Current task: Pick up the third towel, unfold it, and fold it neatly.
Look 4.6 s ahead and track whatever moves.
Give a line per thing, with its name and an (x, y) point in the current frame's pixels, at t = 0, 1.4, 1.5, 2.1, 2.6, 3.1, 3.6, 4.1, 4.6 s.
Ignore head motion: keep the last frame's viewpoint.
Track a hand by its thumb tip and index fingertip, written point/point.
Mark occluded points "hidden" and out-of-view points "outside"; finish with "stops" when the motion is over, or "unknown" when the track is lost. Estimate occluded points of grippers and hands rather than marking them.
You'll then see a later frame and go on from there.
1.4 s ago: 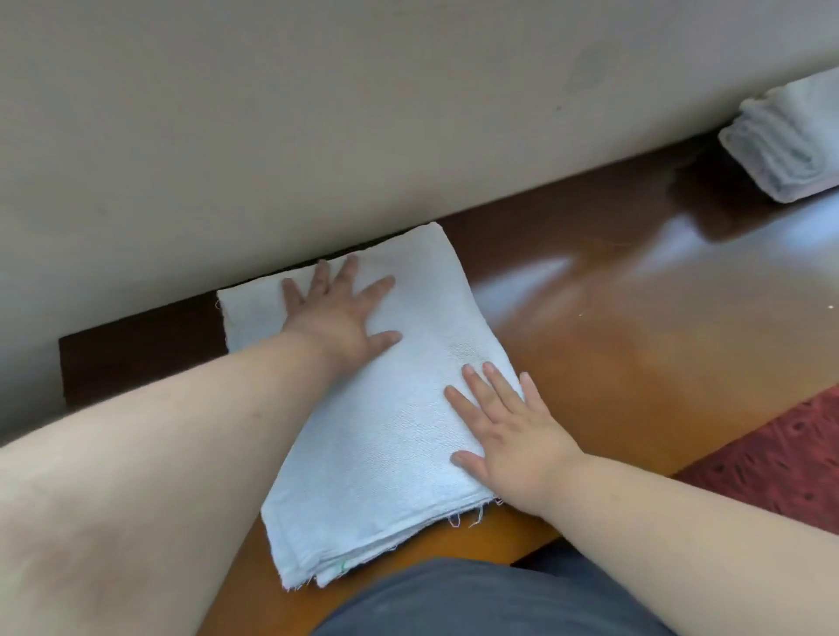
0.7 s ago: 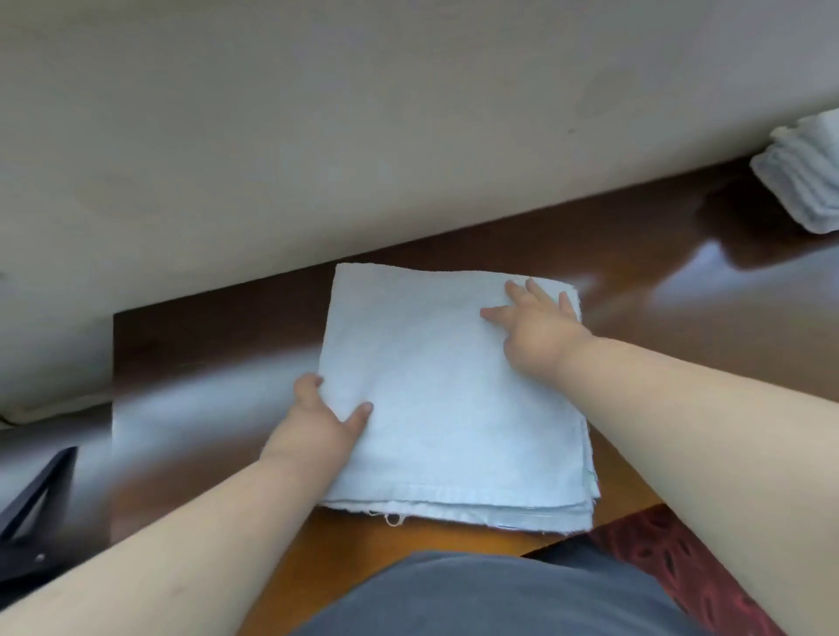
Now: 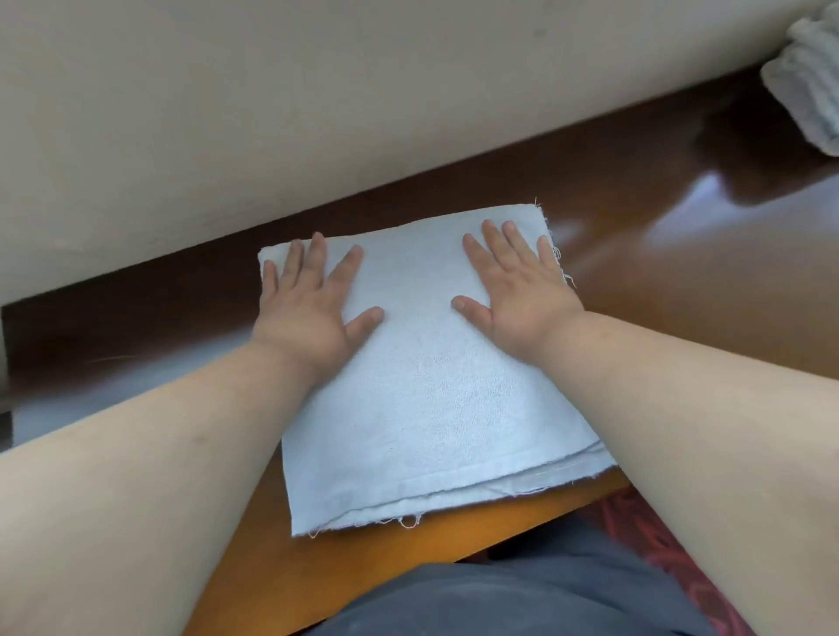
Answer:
white towel with frayed edges: (426, 367) (423, 295) (423, 291) (437, 354) (442, 382) (440, 374) (435, 374) (429, 372) (429, 379)
left hand: (376, 306)/(350, 245) (271, 233)/(257, 215) (256, 242)/(249, 225) (271, 430)/(283, 404) (363, 508)/(325, 469) (431, 370)/(419, 308) (404, 375)/(363, 311) (348, 369)/(314, 304) (312, 359)/(274, 308)
right hand: (459, 293)/(472, 235) (559, 170)/(550, 149) (572, 174)/(569, 144) (573, 331)/(582, 318) (570, 387)/(567, 368) (453, 347)/(455, 288) (463, 347)/(479, 285) (492, 343)/(507, 280) (542, 322)/(550, 285)

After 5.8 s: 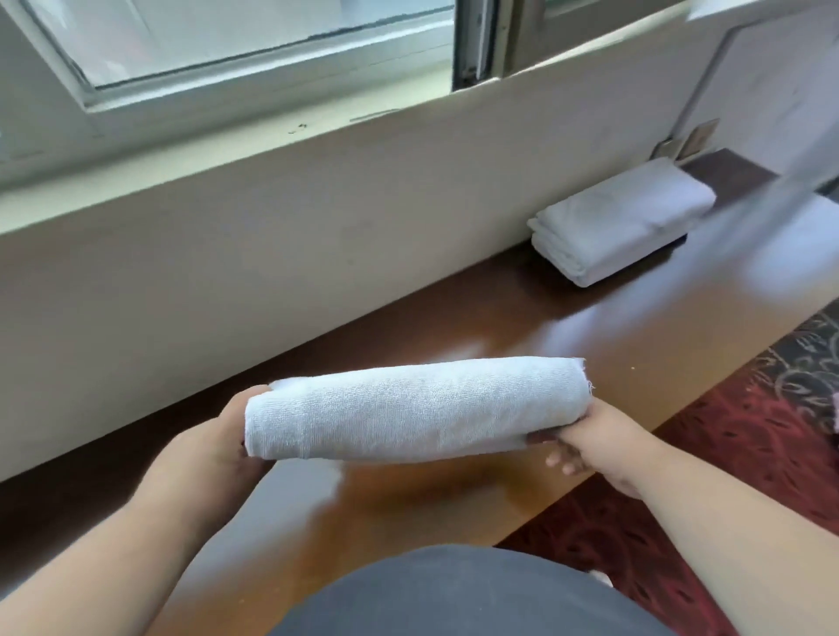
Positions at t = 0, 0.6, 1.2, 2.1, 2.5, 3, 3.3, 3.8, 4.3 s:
white towel with frayed edges: (419, 409) (671, 300) (695, 191) (651, 177) (668, 155) (653, 170) (650, 175) (667, 159) (664, 167)
left hand: (255, 433)/(277, 401) (566, 328)/(581, 333) (617, 187)/(603, 213) (596, 199)/(586, 223) (608, 174)/(600, 196) (611, 178)/(592, 211) (609, 183)/(589, 215) (612, 187)/(605, 206) (603, 173)/(573, 194)
right hand: (543, 430)/(525, 422) (759, 283)/(734, 271) (777, 156)/(767, 153) (691, 153)/(676, 171) (714, 129)/(698, 150) (697, 143)/(697, 169) (711, 147)/(700, 185) (721, 127)/(706, 154) (703, 136)/(699, 149)

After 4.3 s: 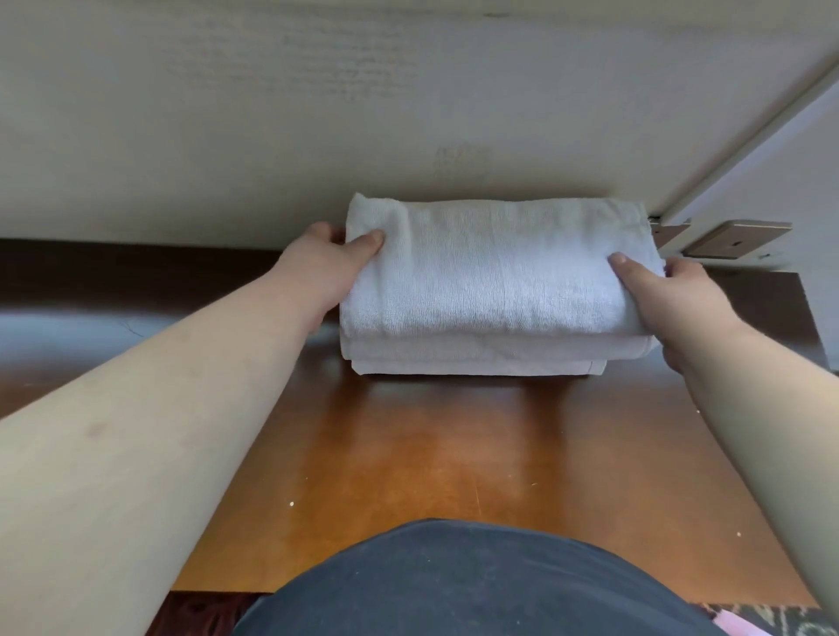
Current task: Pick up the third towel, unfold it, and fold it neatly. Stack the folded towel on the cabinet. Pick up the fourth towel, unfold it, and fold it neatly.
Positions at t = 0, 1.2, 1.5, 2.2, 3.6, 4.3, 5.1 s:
left hand: (377, 224)/(355, 230) (402, 270)/(386, 207) (197, 338)/(166, 266) unknown
right hand: (617, 247)/(636, 261) (584, 239)/(612, 208) (448, 269)/(470, 230) unknown

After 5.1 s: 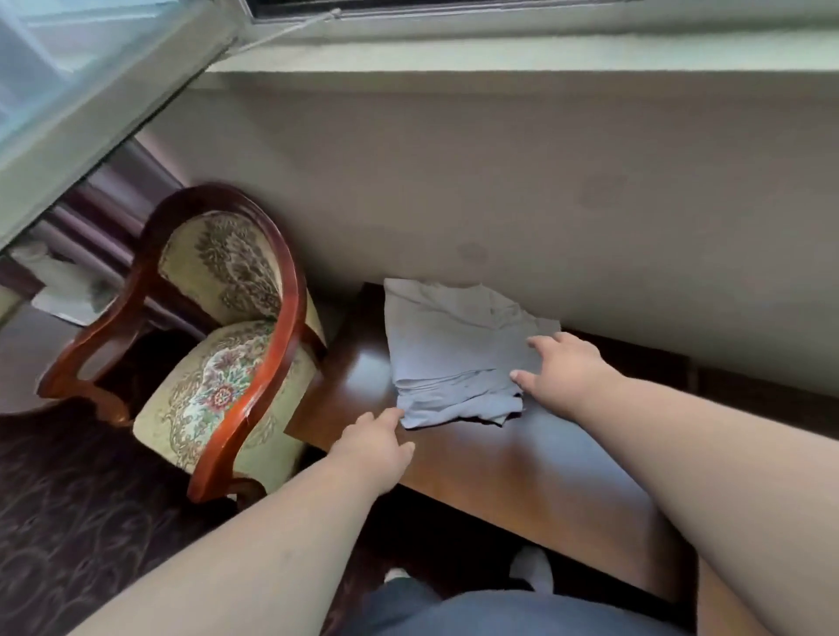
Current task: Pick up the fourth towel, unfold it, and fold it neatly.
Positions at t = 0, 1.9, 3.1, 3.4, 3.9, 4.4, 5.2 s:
white towel with stitched hem: (459, 349) (548, 352) hidden hidden hidden hidden hidden
left hand: (412, 439)/(401, 407) (552, 256)/(556, 273) unknown
right hand: (509, 367)/(530, 337) (615, 379)/(624, 380) unknown

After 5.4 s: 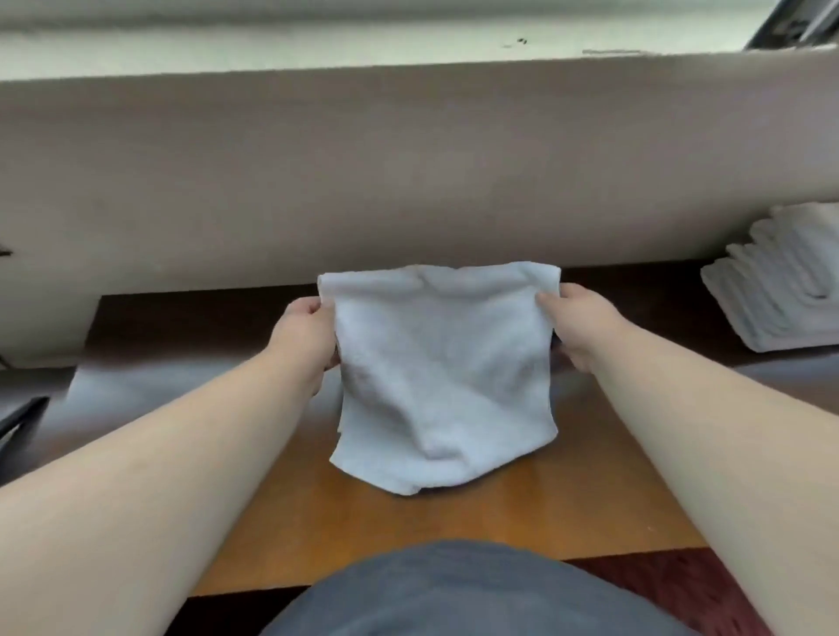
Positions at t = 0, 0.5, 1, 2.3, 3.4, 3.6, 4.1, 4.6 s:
white towel with stitched hem: (443, 371) (424, 367) (423, 371) (432, 385) (428, 375) (428, 373) (428, 378) (427, 369)
left hand: (332, 300)/(343, 314) (353, 346)/(312, 336) (364, 398)/(347, 415) (338, 456)/(340, 457) (330, 393)/(335, 396) (328, 376)/(334, 384) (336, 304)/(324, 312) (333, 300)/(314, 281)
right hand: (538, 297)/(526, 301) (515, 346)/(536, 343) (504, 407)/(514, 397) (527, 440)/(533, 439) (533, 395)/(526, 393) (527, 370)/(518, 378) (493, 289)/(501, 303) (501, 290)/(515, 271)

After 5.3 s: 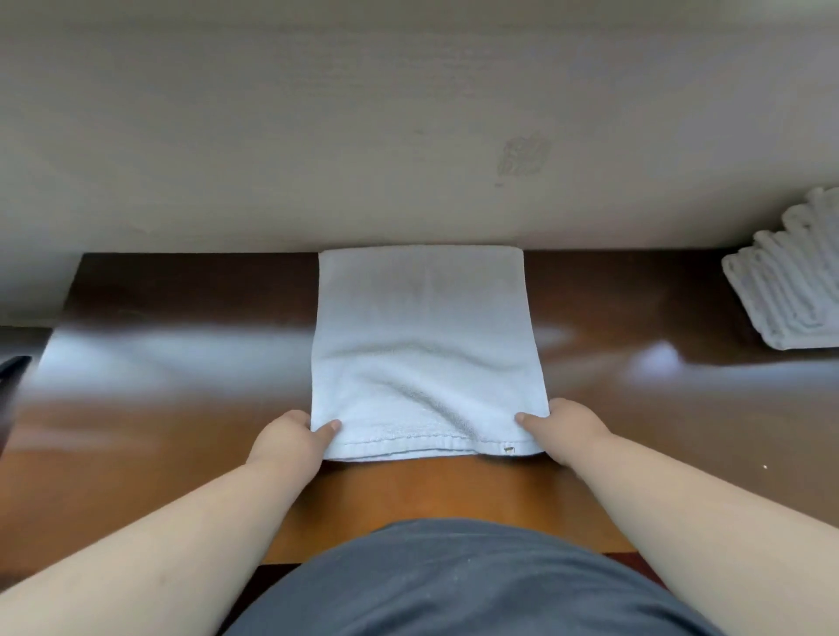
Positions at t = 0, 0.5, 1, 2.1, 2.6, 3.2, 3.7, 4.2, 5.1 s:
white towel with stitched hem: (426, 350) (429, 384) (401, 399) (411, 396) (418, 389) (415, 395) (416, 405) (429, 408) (422, 369)
left hand: (333, 418)/(312, 439) (324, 454)/(302, 458) (306, 468)/(280, 471) (417, 395)/(412, 346) (394, 331)/(385, 285) (396, 458)/(407, 398) (357, 516)/(372, 453) (355, 342)/(343, 361) (320, 266)/(314, 247)
right hand: (518, 414)/(531, 422) (545, 452)/(567, 463) (526, 464)/(539, 495) (416, 372)/(424, 334) (446, 314)/(464, 277) (473, 424)/(489, 373) (472, 497)/(480, 438) (515, 328)/(520, 335) (528, 274)/(532, 262)

